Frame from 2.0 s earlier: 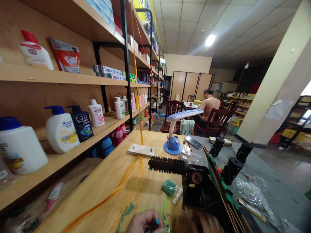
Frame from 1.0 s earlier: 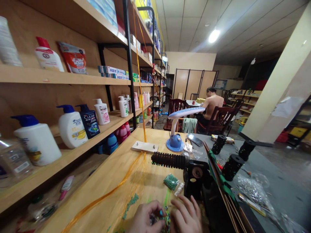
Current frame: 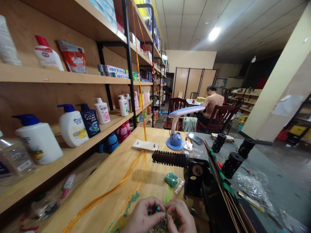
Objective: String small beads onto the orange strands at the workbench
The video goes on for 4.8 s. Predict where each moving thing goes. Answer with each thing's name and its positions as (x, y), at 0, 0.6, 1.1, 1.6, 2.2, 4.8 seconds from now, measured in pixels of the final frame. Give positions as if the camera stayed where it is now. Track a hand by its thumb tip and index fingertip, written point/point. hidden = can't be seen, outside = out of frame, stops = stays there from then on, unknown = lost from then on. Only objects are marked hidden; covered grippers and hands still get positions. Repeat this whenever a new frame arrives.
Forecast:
small teal beaded piece: (159, 208) (160, 207) (161, 206) (162, 206) (162, 206) outside
left hand: (164, 215)/(164, 212) (165, 213)/(165, 212) (166, 212)/(166, 211) (165, 213)/(166, 214) (165, 216)/(167, 214) outside

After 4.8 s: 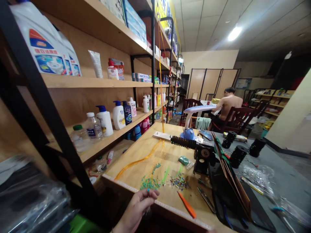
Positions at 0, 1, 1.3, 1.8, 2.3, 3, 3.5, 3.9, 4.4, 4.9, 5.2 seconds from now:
small teal beaded piece: (148, 191) (157, 177) (159, 174) (157, 175) (145, 182) (134, 186) (116, 186) (119, 192) (123, 195) (130, 196) (130, 192)
left hand: (155, 198)/(156, 198) (162, 179)/(164, 182) (164, 177)/(162, 181) (165, 174)/(160, 181) (153, 180)/(148, 188) (143, 183)/(139, 192) (124, 180)/(122, 188) (129, 187)/(126, 195) (132, 190)/(128, 199) (139, 191)/(136, 200) (139, 189)/(136, 197)

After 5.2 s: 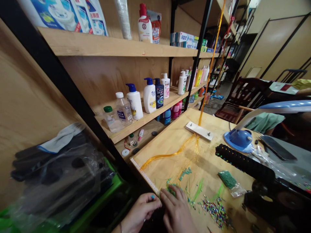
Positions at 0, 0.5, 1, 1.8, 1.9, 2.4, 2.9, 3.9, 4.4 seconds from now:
small teal beaded piece: (153, 197) (169, 190) (190, 188) (191, 188) (191, 188) (189, 187) (190, 188) (189, 186) (187, 180)
left hand: (163, 201)/(158, 206) (179, 197)/(174, 202) (200, 191)/(195, 192) (202, 194)/(198, 191) (202, 194)/(198, 190) (199, 193)/(195, 188) (201, 194)/(196, 190) (201, 192)/(195, 188) (200, 186)/(194, 182)
right hand: (168, 211)/(158, 193) (179, 199)/(177, 203) (205, 201)/(201, 209) (203, 201)/(195, 207) (203, 201)/(195, 207) (203, 200)/(196, 207) (203, 200)/(196, 207) (201, 196)/(194, 202) (198, 191)/(193, 197)

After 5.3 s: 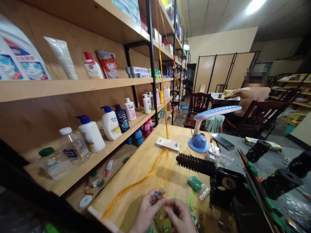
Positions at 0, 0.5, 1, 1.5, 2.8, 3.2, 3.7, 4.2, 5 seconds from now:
small teal beaded piece: (156, 194) (156, 194) (156, 192) (158, 190) (160, 187) (163, 190) (169, 196) (173, 200) (175, 211)
left hand: (166, 198)/(164, 193) (166, 198)/(164, 189) (166, 195)/(164, 186) (167, 192)/(165, 185) (168, 190)/(167, 183) (169, 195)/(171, 189) (171, 203)/(179, 197) (178, 204)/(177, 205) (179, 216)/(181, 221)
right hand: (164, 206)/(164, 209) (163, 208)/(164, 211) (165, 203)/(165, 211) (165, 200)/(165, 204) (168, 196)/(167, 200) (171, 186)/(170, 186) (174, 179)/(170, 188) (182, 194)/(175, 191) (189, 224)/(188, 205)

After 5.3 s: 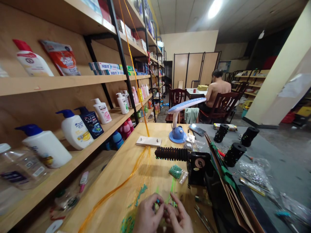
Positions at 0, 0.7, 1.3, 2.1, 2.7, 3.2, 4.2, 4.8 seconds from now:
right hand: (170, 207)/(169, 193) (170, 206)/(168, 193) (203, 197)/(197, 192) (179, 190)/(176, 211) (179, 189)/(177, 210) (178, 190)/(176, 210) (177, 195)/(174, 195) (170, 194)/(168, 195)

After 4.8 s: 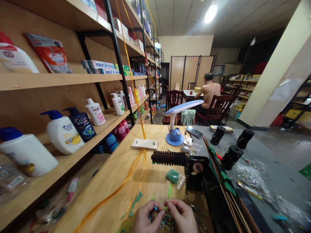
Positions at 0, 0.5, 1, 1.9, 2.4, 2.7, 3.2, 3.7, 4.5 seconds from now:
small teal beaded piece: (155, 208) (154, 206) (154, 209) (154, 207) (153, 203) stops
dark metal thread snips: (200, 225) (200, 225) (199, 224) (199, 222) (187, 214) (180, 210) (168, 201) stops
left hand: (164, 210)/(162, 215) (163, 207)/(161, 212) (163, 212)/(160, 217) (164, 212)/(161, 217) (163, 205)/(159, 211) (163, 203)/(159, 209) (164, 205)/(159, 210) (163, 206)/(159, 211) (163, 207)/(159, 212)
right hand: (168, 203)/(165, 203) (168, 206)/(164, 203) (182, 197)/(179, 202) outside/(204, 232) unknown

